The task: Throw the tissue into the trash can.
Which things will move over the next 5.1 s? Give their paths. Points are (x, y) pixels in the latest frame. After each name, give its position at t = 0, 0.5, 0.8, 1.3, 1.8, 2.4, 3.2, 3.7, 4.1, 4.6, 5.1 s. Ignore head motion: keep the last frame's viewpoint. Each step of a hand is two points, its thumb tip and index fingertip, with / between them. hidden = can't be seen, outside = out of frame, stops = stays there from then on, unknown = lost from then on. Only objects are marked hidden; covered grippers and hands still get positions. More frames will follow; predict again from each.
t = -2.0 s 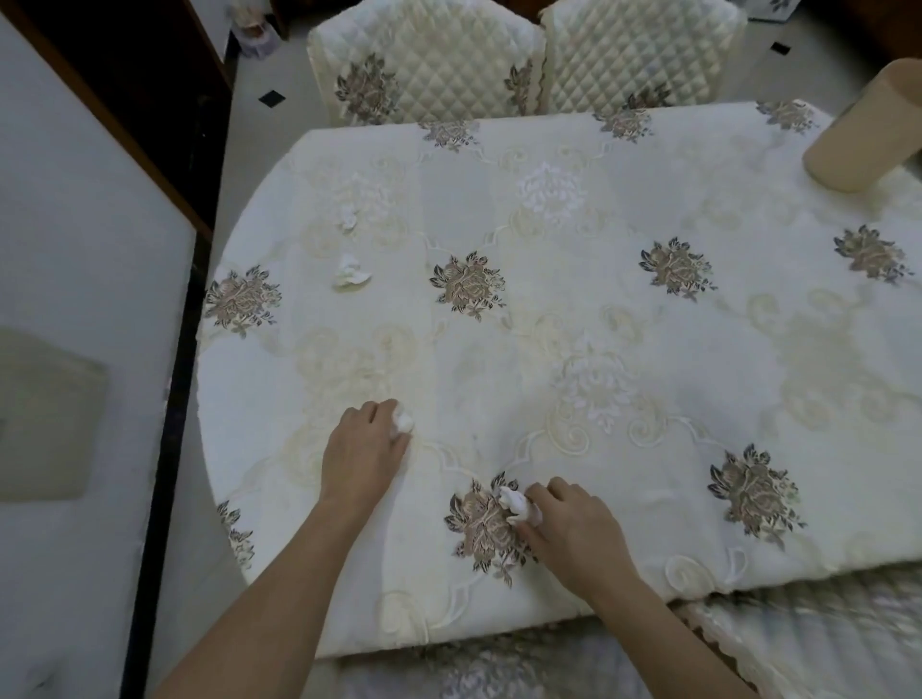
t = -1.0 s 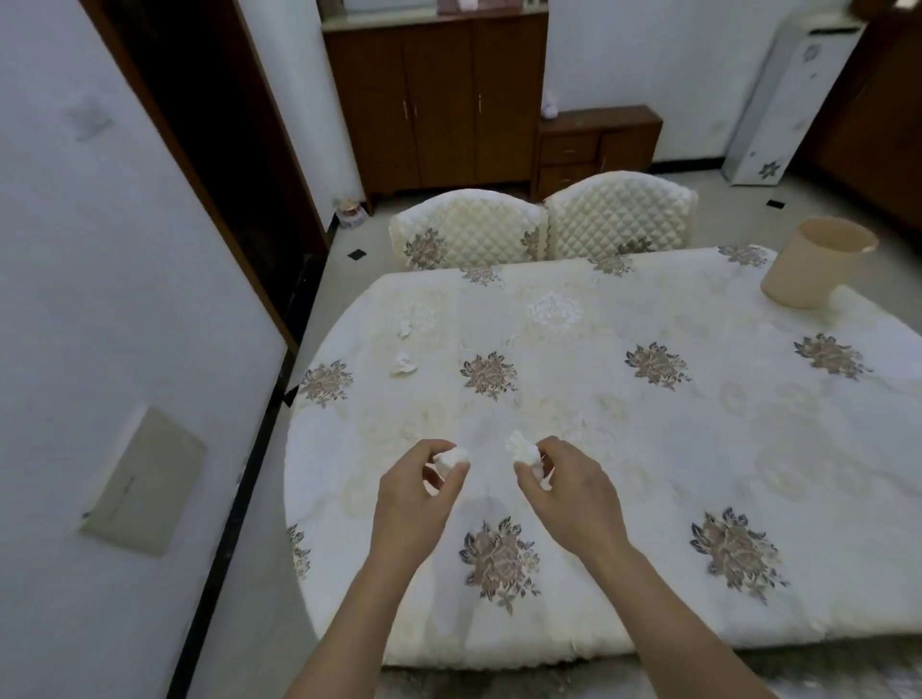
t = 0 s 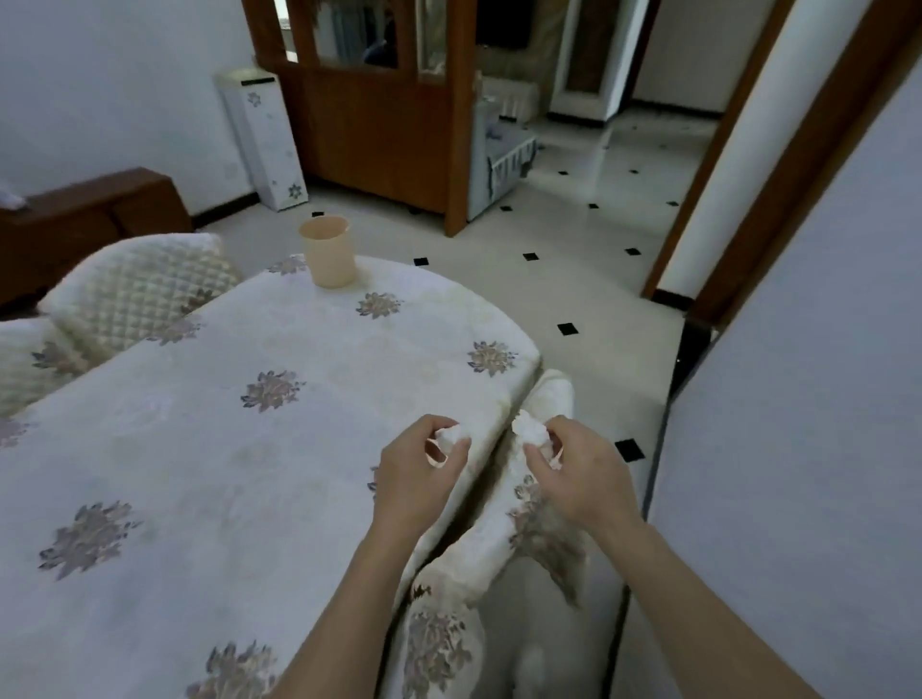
small crumpled white tissue: (451, 437) (569, 358) (602, 298) (619, 261) (617, 215) (569, 187) (497, 169) (405, 153) (358, 156) (289, 157) (317, 177)
large crumpled white tissue: (530, 429) (624, 373) (640, 315) (654, 281) (652, 226) (594, 192) (504, 164) (413, 153) (367, 154) (289, 158) (287, 179)
left hand: (464, 440)/(462, 435) (578, 365)/(574, 363) (612, 300)/(609, 301) (627, 263)/(624, 262) (624, 216)/(623, 217) (573, 190)/(575, 188) (500, 169)/(500, 168) (408, 154)/(408, 152) (361, 156)/(361, 155) (289, 155)/(289, 157) (314, 177)/(311, 177)
right hand: (529, 445)/(554, 459) (624, 384)/(640, 398) (641, 324)/(655, 337) (654, 288)/(669, 297) (653, 232)/(663, 239) (596, 198)/(606, 200) (509, 167)/(516, 169) (417, 155)/(426, 156) (371, 157)/(380, 157) (294, 160)/(300, 157) (292, 181)/(289, 179)

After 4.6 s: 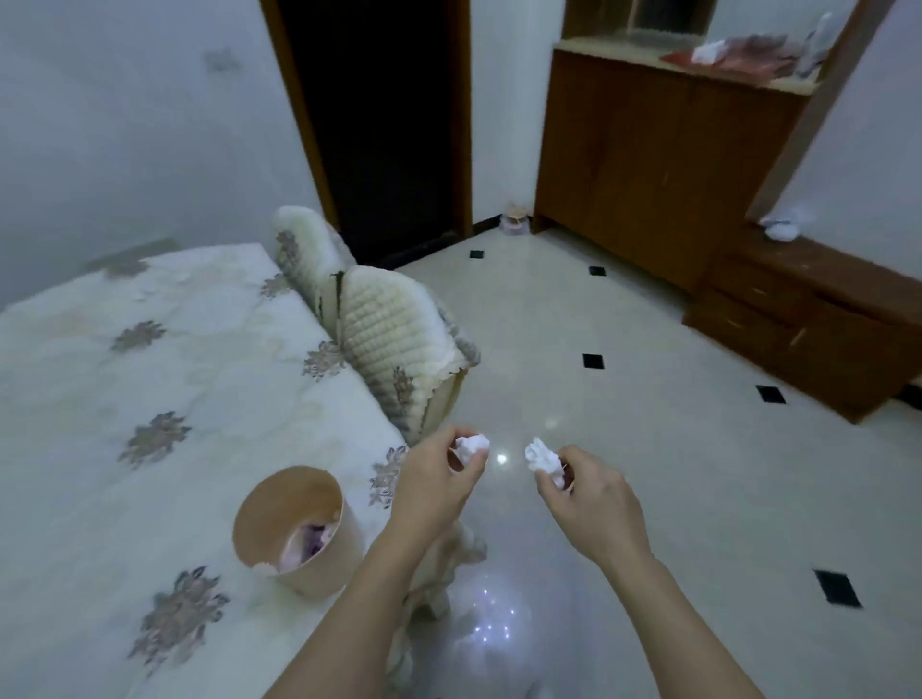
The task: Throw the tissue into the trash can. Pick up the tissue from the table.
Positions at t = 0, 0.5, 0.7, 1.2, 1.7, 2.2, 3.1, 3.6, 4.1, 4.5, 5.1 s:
small crumpled white tissue: (471, 447) (271, 488) (230, 516) hidden hidden hidden hidden hidden hidden hidden hidden
large crumpled white tissue: (543, 458) (355, 437) (304, 453) hidden hidden hidden hidden hidden hidden hidden hidden
left hand: (486, 448)/(483, 448) (287, 483)/(284, 477) (248, 513)/(236, 509) (254, 517)/(214, 496) (232, 492)/(205, 469) (330, 395)/(311, 366) (535, 390)/(527, 360) (553, 275)/(543, 257) (520, 231)/(508, 221) (465, 186)/(453, 179) (421, 158)/(409, 153)
right hand: (545, 472)/(572, 491) (354, 447)/(378, 444) (310, 460)/(329, 458) (284, 501)/(282, 458) (272, 461)/(256, 423) (385, 381)/(385, 349) (591, 407)/(603, 374) (599, 287)/(603, 270) (572, 237)/(570, 226) (515, 183)/(513, 173) (451, 158)/(448, 152)

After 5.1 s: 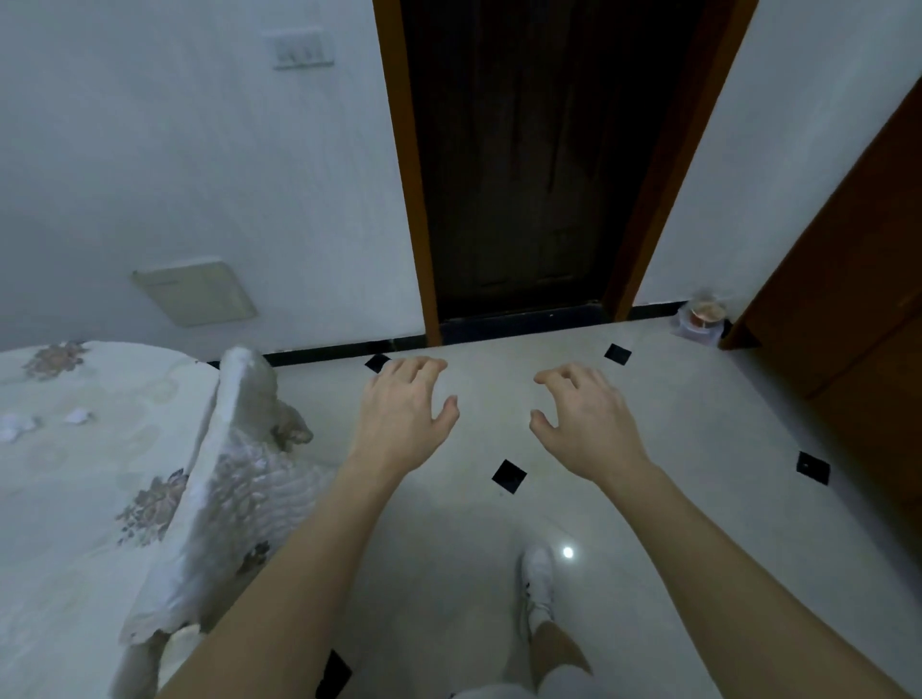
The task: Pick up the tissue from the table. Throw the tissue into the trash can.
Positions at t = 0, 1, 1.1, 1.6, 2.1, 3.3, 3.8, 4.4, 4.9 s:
crumpled white tissue wad: (16, 427) (16, 427) (16, 427) (16, 427) (16, 427) (16, 427) (16, 427) outside outside
small twisted white tissue: (78, 417) (78, 417) (78, 417) (78, 417) (78, 417) (78, 417) (78, 417) (57, 418) outside
left hand: (453, 395)/(439, 364) (320, 243)/(302, 237) (292, 230)/(274, 227) (182, 210)/(164, 209) (94, 214)/(73, 218) (53, 374)/(37, 394) (63, 402)/(43, 428) (54, 413)/(59, 417) outside
right hand: (534, 410)/(540, 377) (365, 225)/(357, 215) (337, 212)/(329, 202) (231, 196)/(223, 189) (132, 197)/(122, 195) outside (9, 404)/outside (3, 417)/(1, 418) outside

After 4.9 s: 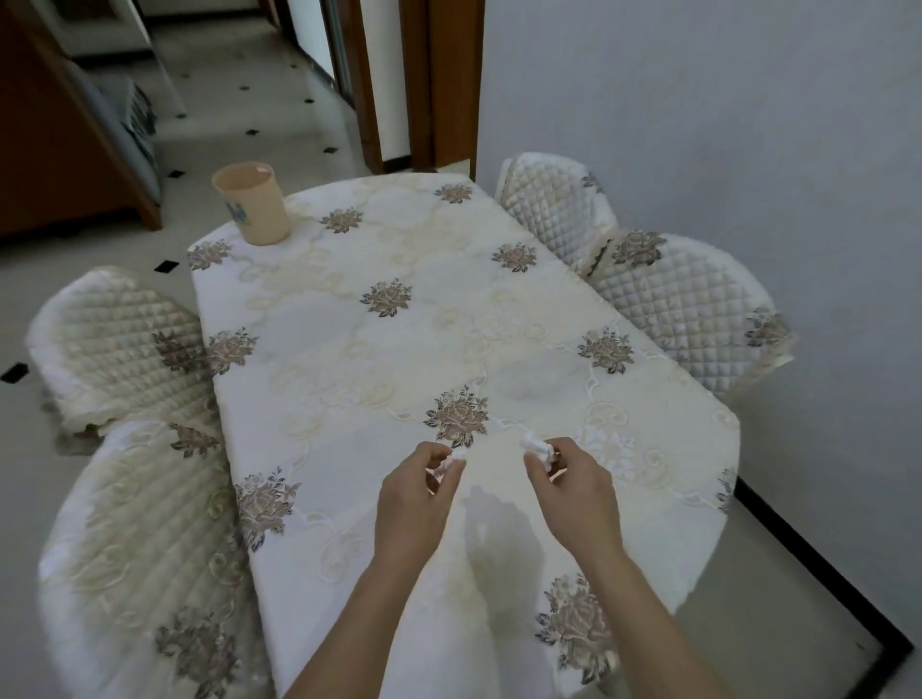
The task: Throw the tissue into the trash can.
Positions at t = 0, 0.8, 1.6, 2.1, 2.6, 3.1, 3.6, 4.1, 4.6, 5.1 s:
crumpled white tissue wad: (539, 448) (444, 456) outside outside outside outside outside outside (48, 140) (157, 103)
small twisted white tissue: (452, 458) (332, 498) outside outside outside outside outside outside outside (125, 80)
left hand: (460, 461)/(455, 460) (342, 504)/(333, 504) outside outside outside outside outside outside outside (124, 78)/(121, 81)
right hand: (530, 458)/(536, 463) (441, 471)/(455, 485) outside outside outside outside outside outside (39, 140)/(43, 151) (149, 101)/(151, 110)

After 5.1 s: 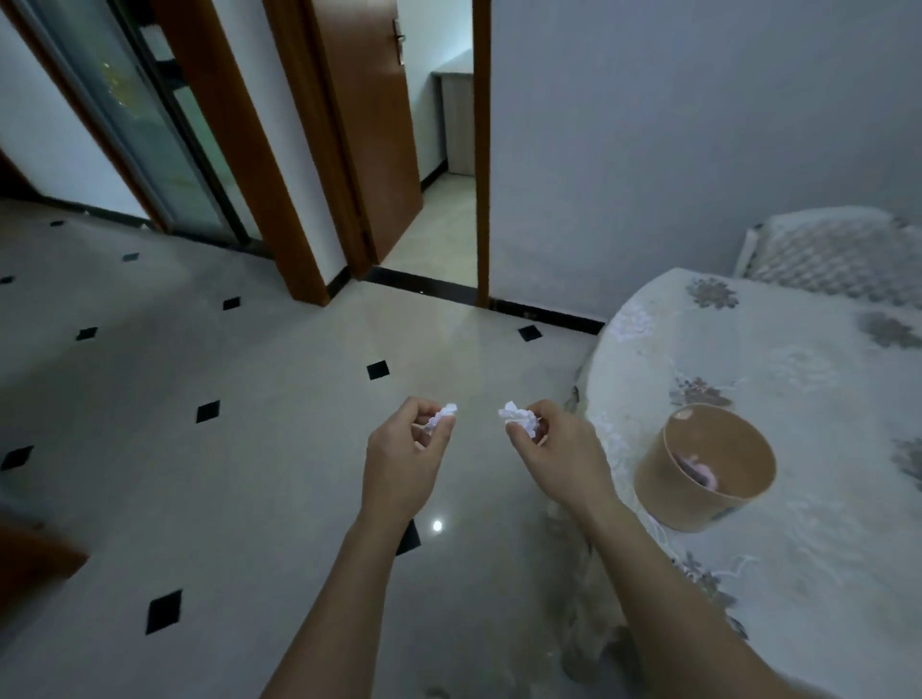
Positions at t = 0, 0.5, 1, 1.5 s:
crumpled white tissue wad: (519, 418) (647, 355) (784, 412) (743, 433)
small twisted white tissue: (441, 415) (578, 320) (691, 350) (709, 408)
left hand: (451, 414)/(447, 424) (585, 323)/(581, 324) (695, 356)/(694, 353) (717, 409)/(739, 383)
right hand: (517, 425)/(529, 439) (641, 359)/(650, 384) (774, 408)/(780, 419) (745, 432)/(786, 435)

